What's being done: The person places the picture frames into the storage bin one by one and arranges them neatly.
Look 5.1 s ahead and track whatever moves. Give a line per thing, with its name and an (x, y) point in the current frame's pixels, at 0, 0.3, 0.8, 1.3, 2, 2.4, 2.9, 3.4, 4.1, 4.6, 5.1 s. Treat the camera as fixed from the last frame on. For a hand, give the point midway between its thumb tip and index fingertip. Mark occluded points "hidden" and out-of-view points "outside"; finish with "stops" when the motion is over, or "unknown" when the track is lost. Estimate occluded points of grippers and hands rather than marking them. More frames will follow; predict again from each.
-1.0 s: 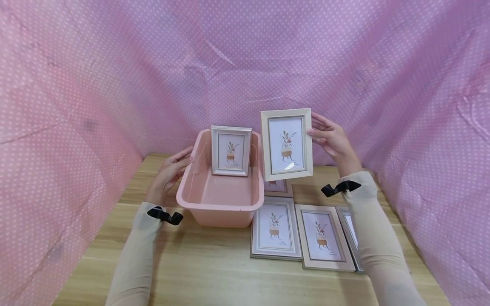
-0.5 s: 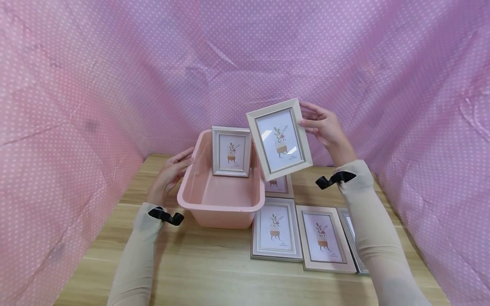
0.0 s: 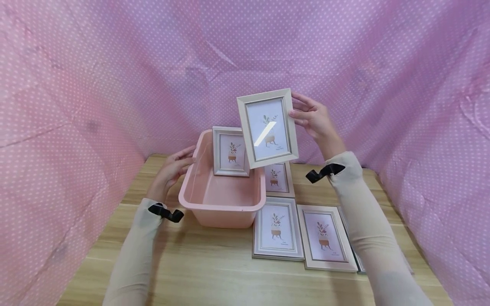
cream picture frame: (268, 128) (254, 125) (239, 133) (233, 136) (234, 142) (234, 146) (233, 149) (234, 154) (233, 156) (231, 160) (231, 160)
right hand: (288, 101) (275, 100) (260, 109) (254, 115) (255, 123) (254, 129) (251, 132) (251, 137) (246, 140) stops

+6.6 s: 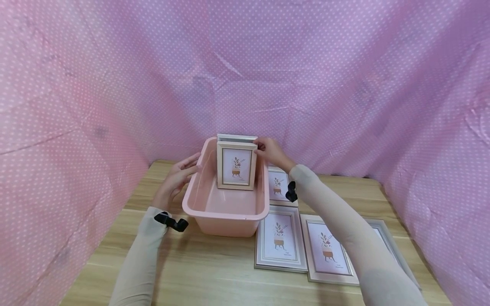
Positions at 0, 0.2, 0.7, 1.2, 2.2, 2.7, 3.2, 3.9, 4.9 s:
right hand: (252, 148) (252, 148) (255, 148) (258, 148) (281, 154) (294, 159) (296, 169) (291, 175) (286, 179)

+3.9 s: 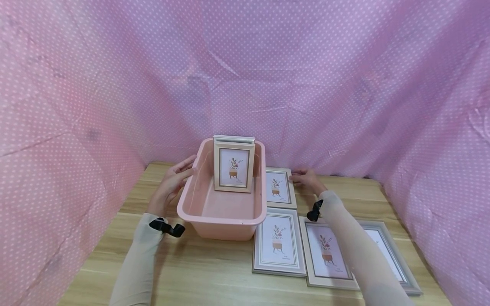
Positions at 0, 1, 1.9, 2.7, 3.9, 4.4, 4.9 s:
cream picture frame: (276, 188) (276, 187) (278, 185) (279, 185) (281, 180) (285, 178) (292, 172)
right hand: (290, 176) (284, 180) (286, 174) (290, 172) (299, 163) (304, 162) (314, 158)

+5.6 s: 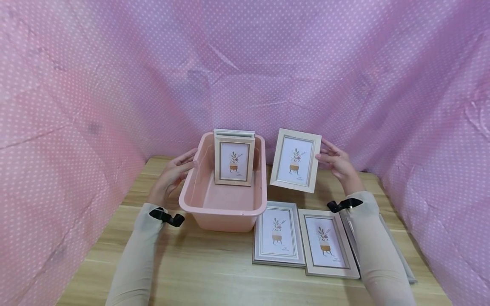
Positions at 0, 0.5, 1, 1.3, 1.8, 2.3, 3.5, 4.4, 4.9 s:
cream picture frame: (296, 161) (296, 154) (294, 148) (293, 145) (291, 140) (274, 134) (233, 142) (233, 149) (232, 153)
right hand: (319, 147) (322, 140) (321, 132) (318, 128) (315, 119) (299, 112) (257, 120) (254, 131) (252, 135)

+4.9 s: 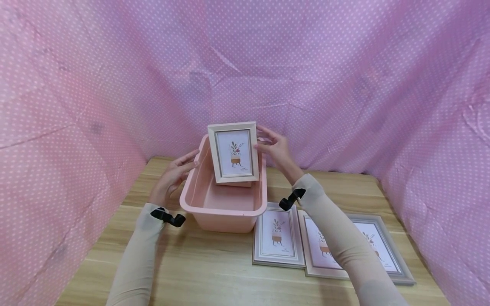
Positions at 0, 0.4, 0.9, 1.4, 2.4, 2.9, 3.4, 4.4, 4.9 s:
cream picture frame: (234, 153) (234, 155) (234, 157) (232, 162) (232, 166) stops
right hand: (254, 135) (253, 137) (250, 140) (245, 144) (242, 149) (243, 149) (245, 151) (248, 153) (251, 150)

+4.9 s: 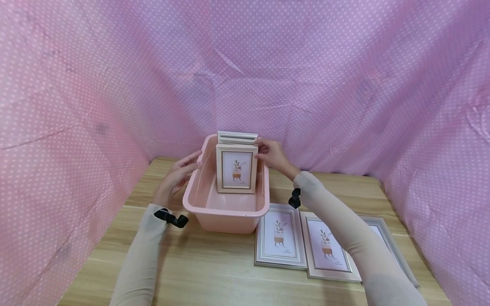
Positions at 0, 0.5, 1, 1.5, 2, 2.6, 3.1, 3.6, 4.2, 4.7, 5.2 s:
right hand: (253, 150) (254, 148) (255, 148) (267, 150) (280, 163) (288, 189) (283, 204) (282, 209) (285, 210) stops

